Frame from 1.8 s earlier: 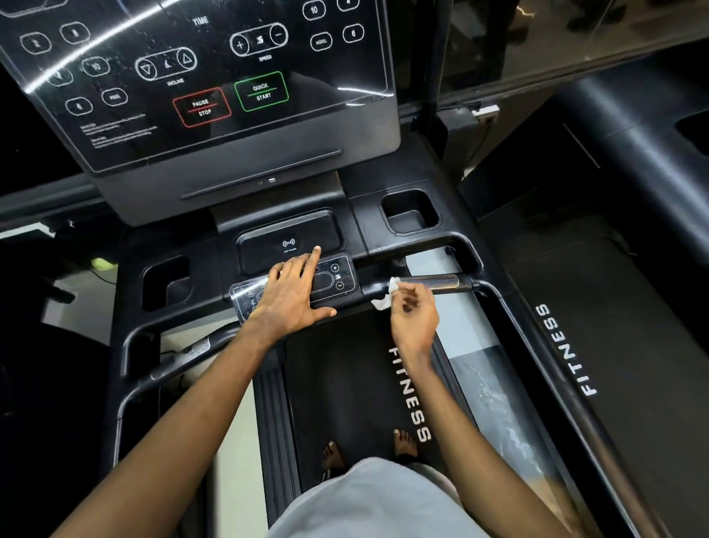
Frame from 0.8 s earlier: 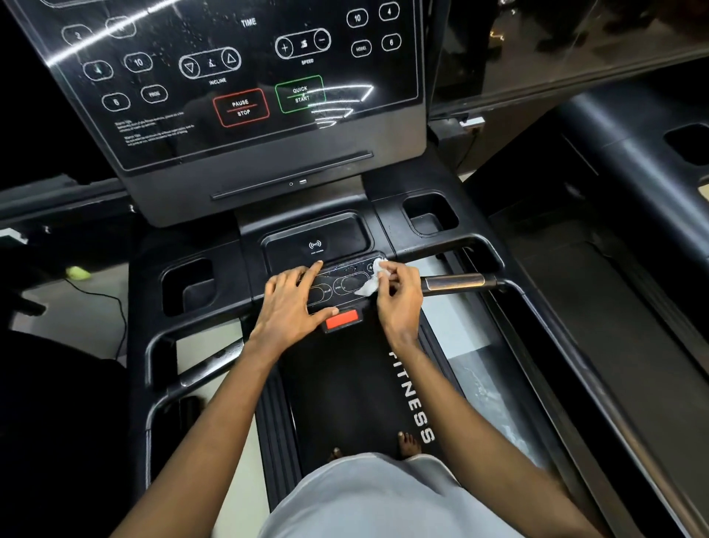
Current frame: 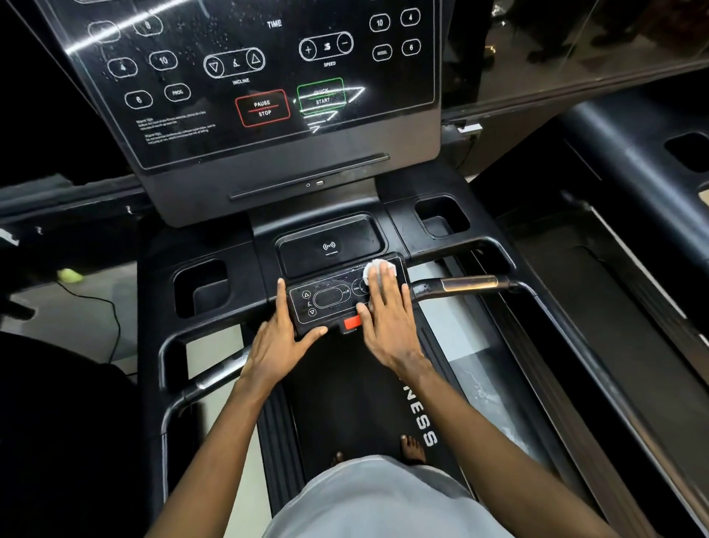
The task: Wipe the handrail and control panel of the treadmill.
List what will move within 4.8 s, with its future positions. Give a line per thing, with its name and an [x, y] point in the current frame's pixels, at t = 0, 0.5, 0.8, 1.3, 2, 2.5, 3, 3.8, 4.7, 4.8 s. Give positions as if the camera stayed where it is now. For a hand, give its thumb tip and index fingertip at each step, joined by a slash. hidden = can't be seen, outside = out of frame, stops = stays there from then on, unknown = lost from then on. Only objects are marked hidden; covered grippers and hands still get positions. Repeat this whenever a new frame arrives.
white cleaning wipe: [378, 271] [375, 271] [344, 300] [319, 309] [369, 313] [382, 297] [304, 340] [259, 353] [225, 369] [202, 383]
left hand: [326, 328]/[281, 282] [308, 342]/[288, 325] [307, 342]/[287, 327] [293, 345]/[275, 329] [297, 338]/[277, 330] [296, 341]/[275, 330] [263, 360]/[253, 337] [219, 388]/[208, 366] [183, 417]/[140, 399] [182, 418]/[138, 400]
right hand: [363, 303]/[379, 267] [350, 300]/[376, 268] [352, 294]/[349, 287] [323, 304]/[319, 299] [378, 313]/[369, 304] [386, 296]/[386, 295] [308, 335]/[302, 329] [265, 352]/[255, 343] [227, 368]/[228, 362] [205, 379]/[200, 371]

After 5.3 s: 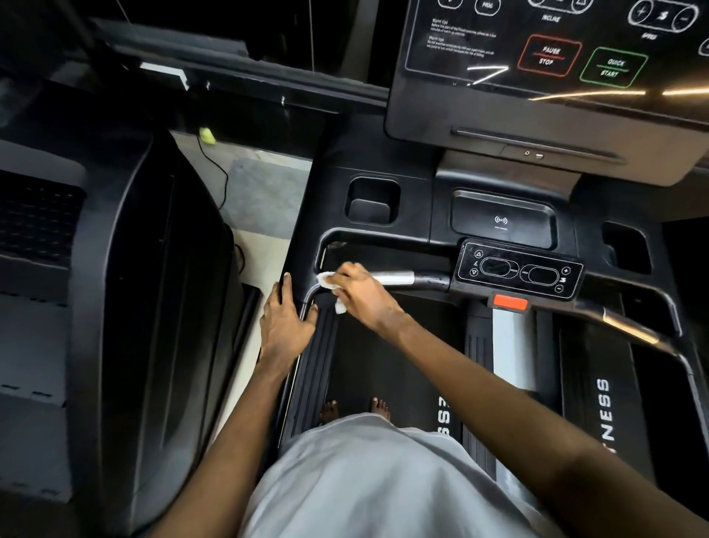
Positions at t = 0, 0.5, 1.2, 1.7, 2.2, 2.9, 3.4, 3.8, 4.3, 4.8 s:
white cleaning wipe: [331, 286] [410, 274] [443, 297] [459, 293] [463, 272] [526, 54] outside outside outside outside
left hand: [314, 309]/[285, 278] [334, 296]/[329, 268] [338, 289]/[334, 267] [379, 289]/[375, 264] [387, 285]/[383, 265] [412, 62]/[406, 14] [438, 12]/outside outside outside outside
right hand: [339, 288]/[329, 276] [417, 275]/[415, 268] [430, 301]/[439, 294] [465, 297]/[461, 291] [469, 279]/[463, 268] [545, 55]/[535, 45] outside outside outside outside

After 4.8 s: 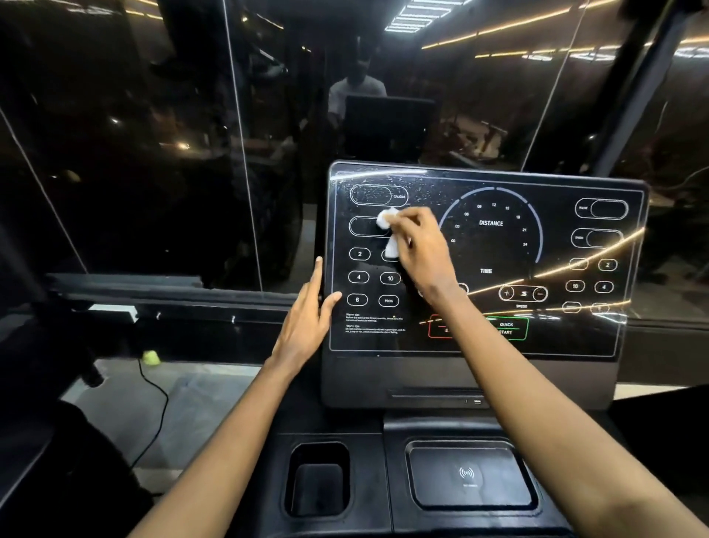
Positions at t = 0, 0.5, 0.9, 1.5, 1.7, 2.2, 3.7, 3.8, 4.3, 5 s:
white cleaning wipe: [389, 226] [351, 193] [341, 181] [330, 242] [329, 309] [326, 390] [368, 306] [372, 306] [381, 258] [346, 185]
left hand: [338, 293]/[318, 257] [336, 296]/[317, 258] [329, 307]/[315, 269] [315, 325]/[317, 305] [307, 323]/[313, 310] [317, 320]/[321, 303] [329, 321]/[318, 296] [331, 317]/[318, 291] [334, 304]/[319, 280] [336, 282]/[319, 253]
right hand: [395, 233]/[389, 221] [363, 210]/[355, 197] [357, 190]/[348, 180] [345, 256]/[341, 249] [345, 321]/[337, 314] [344, 394]/[334, 388] [383, 323]/[373, 298] [382, 312]/[376, 298] [386, 299]/[378, 264] [340, 235]/[343, 194]

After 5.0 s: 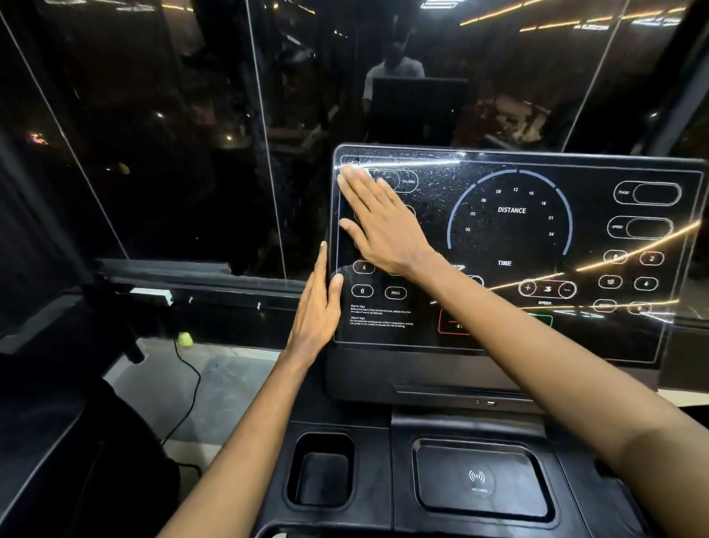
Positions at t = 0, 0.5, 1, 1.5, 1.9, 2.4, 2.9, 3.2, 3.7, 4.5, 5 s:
white cleaning wipe: [350, 170] [377, 196] [383, 170] [407, 166] [389, 166] [411, 192] [424, 188] [404, 273] [416, 377] [453, 350] [439, 259]
left hand: [340, 272]/[324, 242] [343, 244]/[325, 212] [350, 221]/[326, 181] [351, 222]/[327, 181] [350, 223]/[327, 180] [351, 223]/[327, 182] [353, 221]/[334, 176] [358, 238]/[329, 198] [362, 260]/[328, 222] [370, 275]/[333, 243] [378, 242]/[333, 210]
right hand: [344, 223]/[348, 180] [393, 193]/[382, 168] [394, 169]/[389, 162] [415, 169]/[412, 166] [398, 175]/[391, 168] [420, 205]/[414, 189] [430, 209]/[424, 187] [416, 282]/[406, 269] [424, 380]/[418, 376] [464, 350]/[456, 344] [449, 265]/[441, 258]

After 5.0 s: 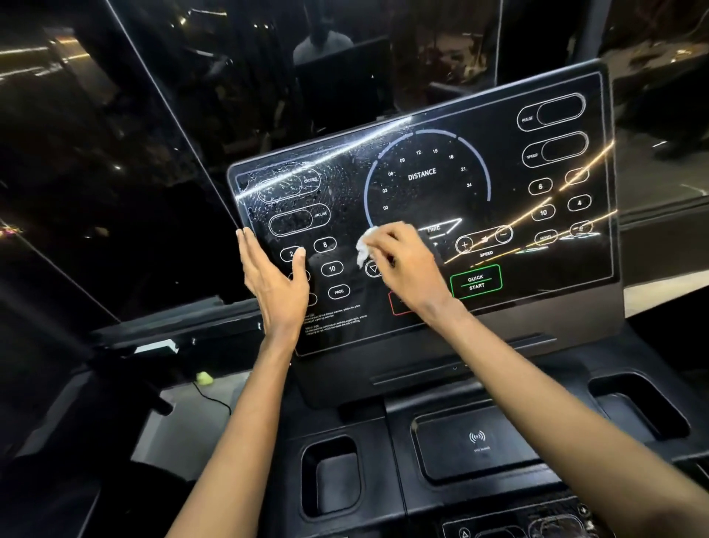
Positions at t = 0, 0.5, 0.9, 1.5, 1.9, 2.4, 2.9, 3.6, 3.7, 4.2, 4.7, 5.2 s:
white cleaning wipe: [366, 246] [348, 169] [335, 160] [338, 148] [375, 208] [399, 299] [440, 345] [428, 216] [420, 197] [396, 135] [403, 184] [439, 272]
left hand: [302, 249]/[247, 233] [296, 202]/[242, 173] [295, 175]/[271, 145] [294, 175]/[272, 143] [340, 182]/[321, 137] [354, 178]/[330, 132] [355, 177]/[331, 133] [349, 177]/[330, 131] [341, 177]/[325, 130] [338, 173]/[313, 128] [346, 168]/[325, 125] [382, 171]/[351, 121]
right hand: [377, 249]/[367, 245] [359, 168]/[351, 166] [349, 158]/[341, 143] [351, 150]/[342, 135] [395, 216]/[377, 208] [400, 308]/[399, 298] [444, 346]/[442, 350] [426, 226]/[421, 221] [419, 205]/[413, 197] [398, 145]/[394, 135] [405, 199]/[400, 191] [442, 283]/[437, 274]

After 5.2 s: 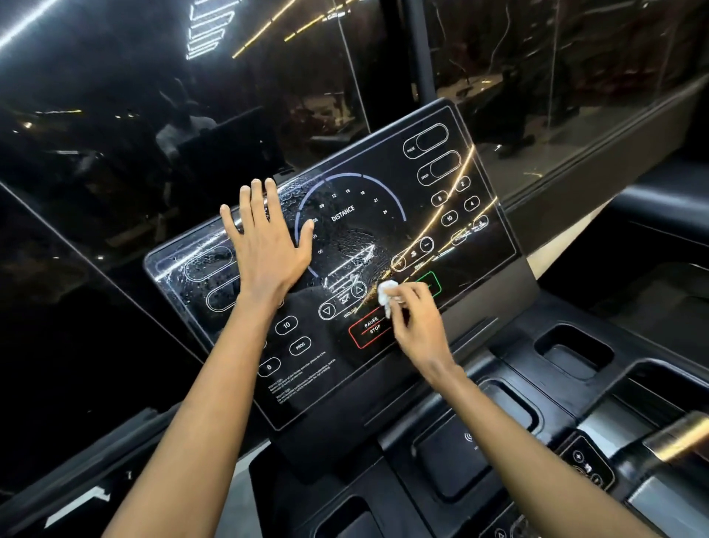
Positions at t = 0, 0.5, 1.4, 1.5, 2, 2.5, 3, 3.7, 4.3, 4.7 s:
white cleaning wipe: [387, 294] [439, 337] [419, 273] [388, 270] [363, 188] [340, 163] [416, 244] [374, 140] [435, 259] [471, 296]
left hand: [306, 219]/[264, 182] [312, 216]/[273, 181] [312, 214]/[274, 179] [312, 214]/[274, 178] [310, 214]/[274, 177] [311, 217]/[274, 178] [335, 201]/[301, 165] [331, 196]/[303, 163] [350, 189]/[322, 154] [354, 189]/[324, 154]
right hand: [393, 303]/[386, 296] [448, 336]/[439, 340] [420, 278]/[415, 275] [393, 272]/[387, 268] [369, 197]/[359, 194] [350, 174]/[341, 167] [402, 278]/[420, 243] [355, 178]/[373, 143] [409, 296]/[438, 261] [436, 321]/[472, 299]

